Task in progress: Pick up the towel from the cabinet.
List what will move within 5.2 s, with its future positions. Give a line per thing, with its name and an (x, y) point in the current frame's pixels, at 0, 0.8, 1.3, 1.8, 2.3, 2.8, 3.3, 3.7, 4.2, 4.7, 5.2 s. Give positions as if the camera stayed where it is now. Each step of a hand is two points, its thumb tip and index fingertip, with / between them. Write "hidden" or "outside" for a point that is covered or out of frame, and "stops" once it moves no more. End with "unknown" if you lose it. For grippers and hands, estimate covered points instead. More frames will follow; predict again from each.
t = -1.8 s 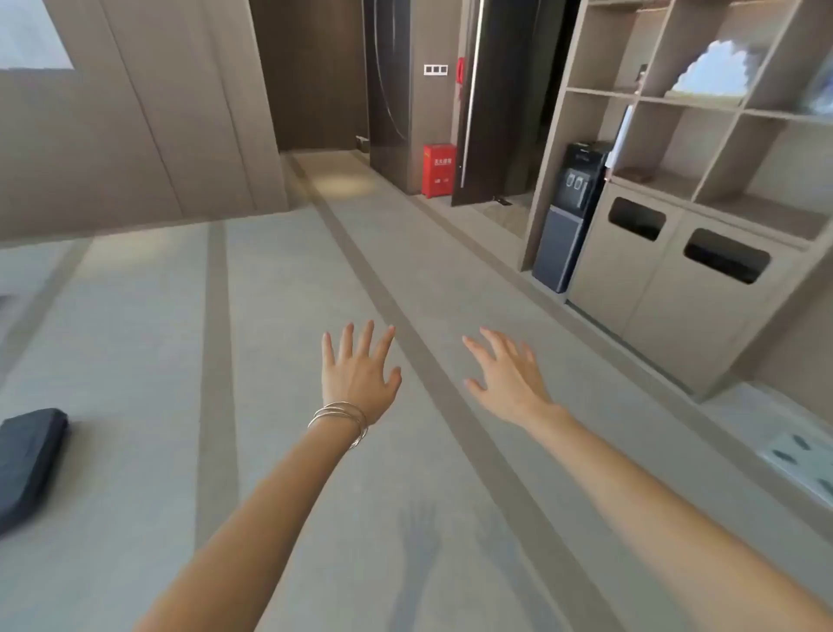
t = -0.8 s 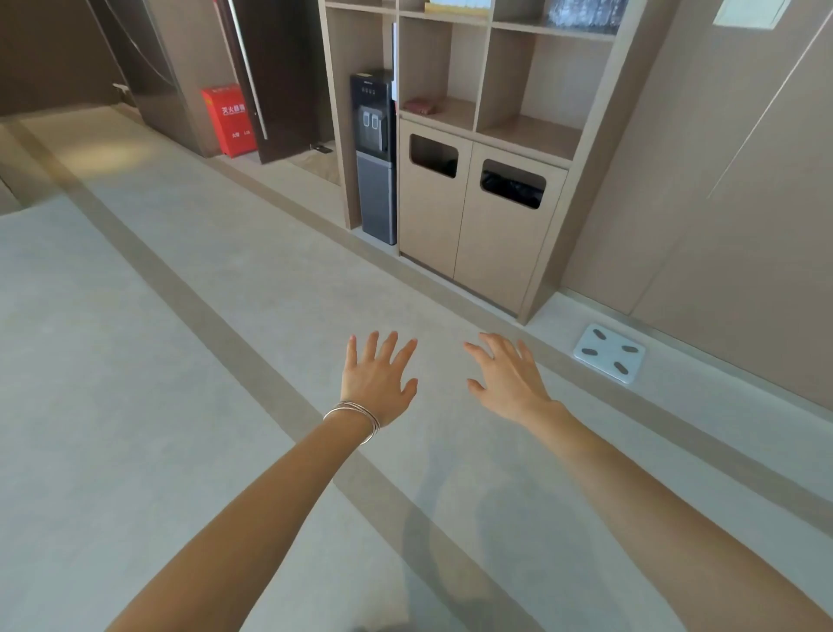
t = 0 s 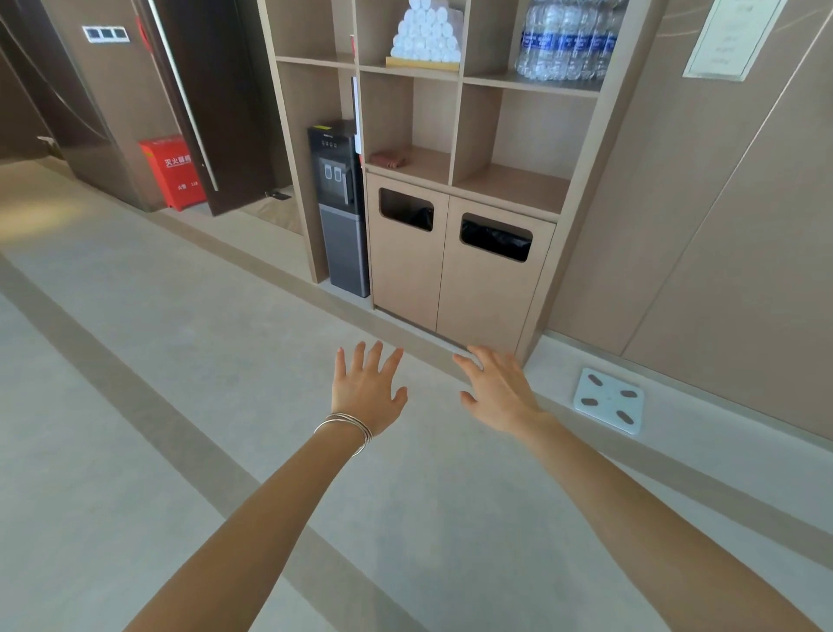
left hand: (406, 382)/(397, 342) (437, 256)/(428, 234) (420, 239)/(412, 220) (394, 210)/(389, 194) (391, 186)/(386, 172) (387, 177)/(382, 164) (371, 161)/(369, 149) (369, 167)/(368, 155) (368, 171)/(366, 161) (372, 176)/(372, 165) (369, 179)/(368, 169)
right hand: (461, 386)/(458, 348) (476, 253)/(474, 233) (456, 237)/(455, 222) (419, 207)/(419, 195) (417, 179)/(416, 169) (410, 171)/(407, 164) (392, 159)/(391, 152) (384, 160)/(383, 155) (383, 167)/(382, 158) stops

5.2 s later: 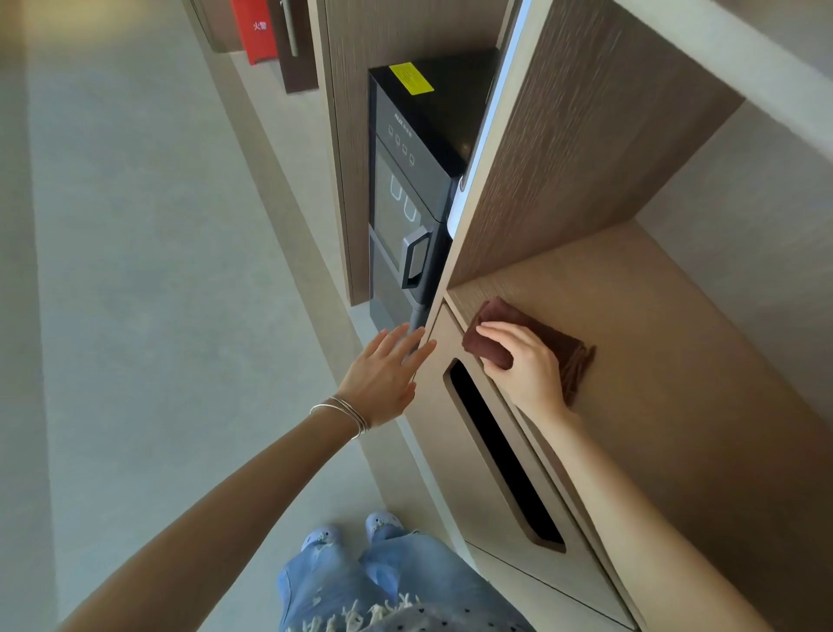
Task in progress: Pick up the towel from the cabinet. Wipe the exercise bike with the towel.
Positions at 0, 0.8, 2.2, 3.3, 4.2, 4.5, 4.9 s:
reddish-brown towel: (527, 339) (350, 382) outside hidden hidden hidden hidden
left hand: (417, 379)/(434, 335) (260, 425)/(240, 379) outside unknown
right hand: (488, 359)/(481, 327) (323, 363)/(314, 341) outside unknown

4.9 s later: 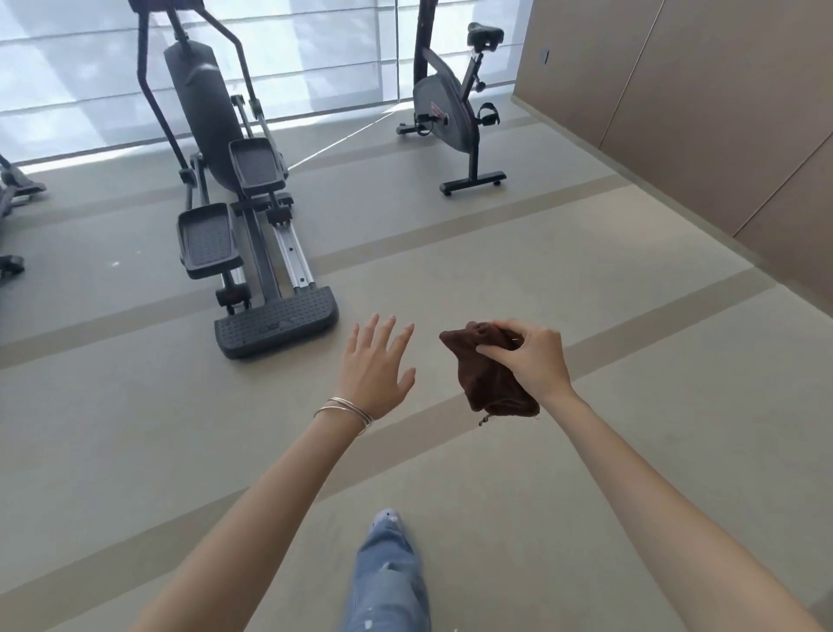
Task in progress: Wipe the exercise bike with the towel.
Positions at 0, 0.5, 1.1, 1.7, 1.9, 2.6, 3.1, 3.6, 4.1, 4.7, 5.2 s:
reddish-brown towel: (488, 373) (440, 242) (456, 136) (448, 86) (438, 58) (437, 5) outside outside outside outside outside
left hand: (413, 365)/(408, 319) (390, 243)/(388, 209) (415, 142)/(413, 115) (416, 96)/(414, 74) (405, 65)/(403, 44) (412, 7)/outside outside outside outside outside outside
right hand: (477, 350)/(476, 328) (434, 226)/(434, 207) (450, 127)/(450, 110) (444, 75)/(445, 60) (434, 48)/(436, 36) outside outside outside outside outside outside

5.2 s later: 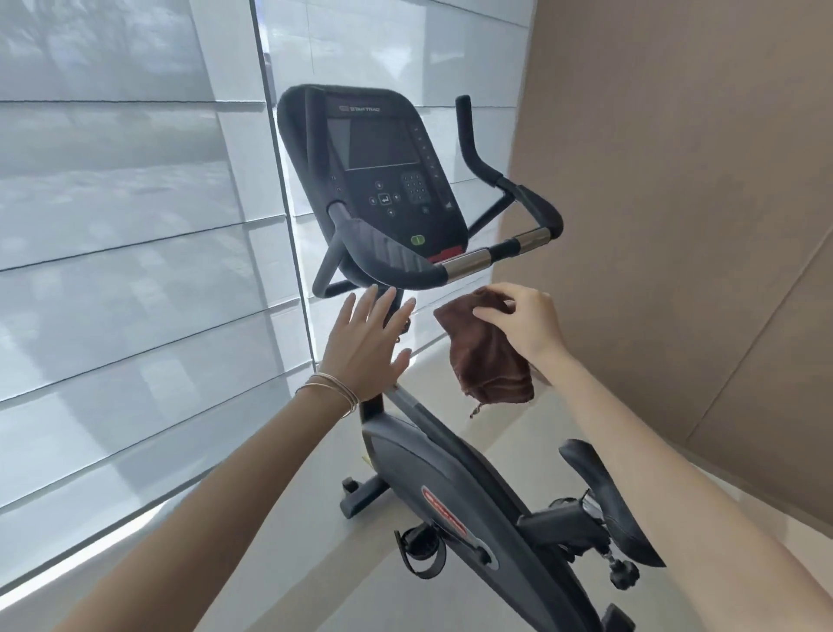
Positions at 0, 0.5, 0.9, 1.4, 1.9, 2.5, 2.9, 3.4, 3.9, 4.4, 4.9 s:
reddish-brown towel: (484, 349) (493, 285) (448, 273) (472, 268) (466, 273) (460, 283) (472, 290) (456, 316) (469, 301) (484, 289) (452, 315)
left hand: (412, 346)/(409, 299) (416, 288)/(420, 246) (412, 274)/(409, 247) (421, 273)/(412, 252) (420, 271)/(411, 252) (420, 270)/(410, 256) (424, 266)/(407, 260) stops
right hand: (474, 308)/(481, 291) (483, 244)/(500, 232) (436, 257)/(443, 250) (460, 240)/(460, 237) (471, 256)/(461, 243) (463, 265)/(462, 247) (474, 270)/(473, 258) (454, 299)/(459, 284) (470, 283)/(476, 271) (491, 272)/(496, 265) (454, 289)/(462, 281)

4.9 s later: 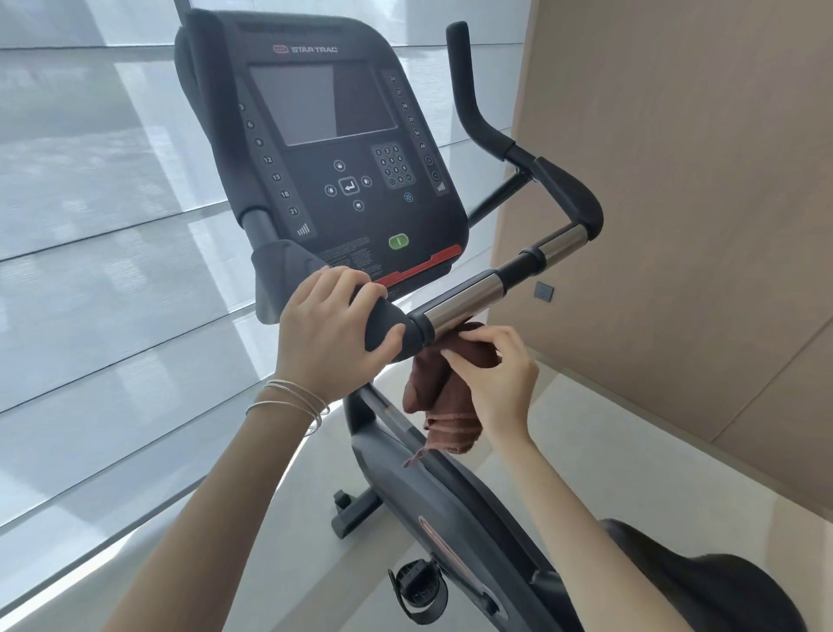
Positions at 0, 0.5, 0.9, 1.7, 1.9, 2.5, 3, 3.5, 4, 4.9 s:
reddish-brown towel: (445, 388) (442, 390) (457, 309) (457, 339) (476, 318) (467, 331) (466, 347) (424, 400) (449, 384) (500, 317)
left hand: (393, 319)/(373, 302) (394, 320)/(372, 307) (382, 300)/(364, 281) (380, 307)/(352, 304) (383, 307)/(355, 301) (382, 307)/(354, 301) (379, 306)/(356, 302) (382, 305)/(357, 300) (379, 305)/(358, 300) (384, 305)/(362, 310)
right hand: (447, 345)/(459, 332) (444, 355)/(454, 340) (453, 282)/(457, 264) (437, 298)/(448, 278) (458, 272)/(466, 259) (460, 296)/(468, 276) (461, 312)/(473, 283) (419, 357)/(439, 345) (449, 342)/(467, 336) (489, 277)/(499, 280)

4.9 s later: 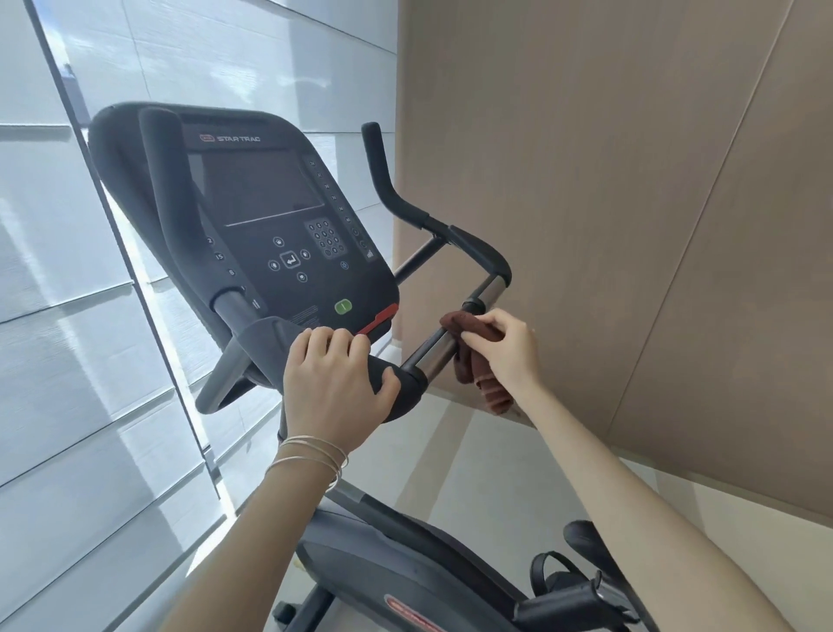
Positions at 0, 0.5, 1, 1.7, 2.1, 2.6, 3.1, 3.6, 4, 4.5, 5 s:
reddish-brown towel: (475, 358) (507, 316) (505, 299) (509, 327) (508, 341) (510, 327) (501, 286) (503, 290) (493, 299) (491, 301) (515, 335)
left hand: (389, 363)/(358, 373) (470, 346)/(431, 336) (483, 324)/(453, 317) (476, 331)/(452, 319) (501, 332)/(458, 300) (490, 340)/(449, 310) (493, 334)/(456, 303) (491, 335)/(455, 299) (487, 336)/(457, 299) (498, 331)/(454, 301) (490, 332)/(453, 304)
right hand: (460, 326)/(466, 328) (490, 289)/(492, 285) (495, 283)/(495, 272) (505, 308)/(505, 294) (496, 328)/(495, 319) (502, 315)/(507, 302) (493, 263)/(493, 254) (496, 280)/(491, 265) (486, 290)/(483, 278) (482, 285)/(477, 277) (507, 317)/(506, 302)

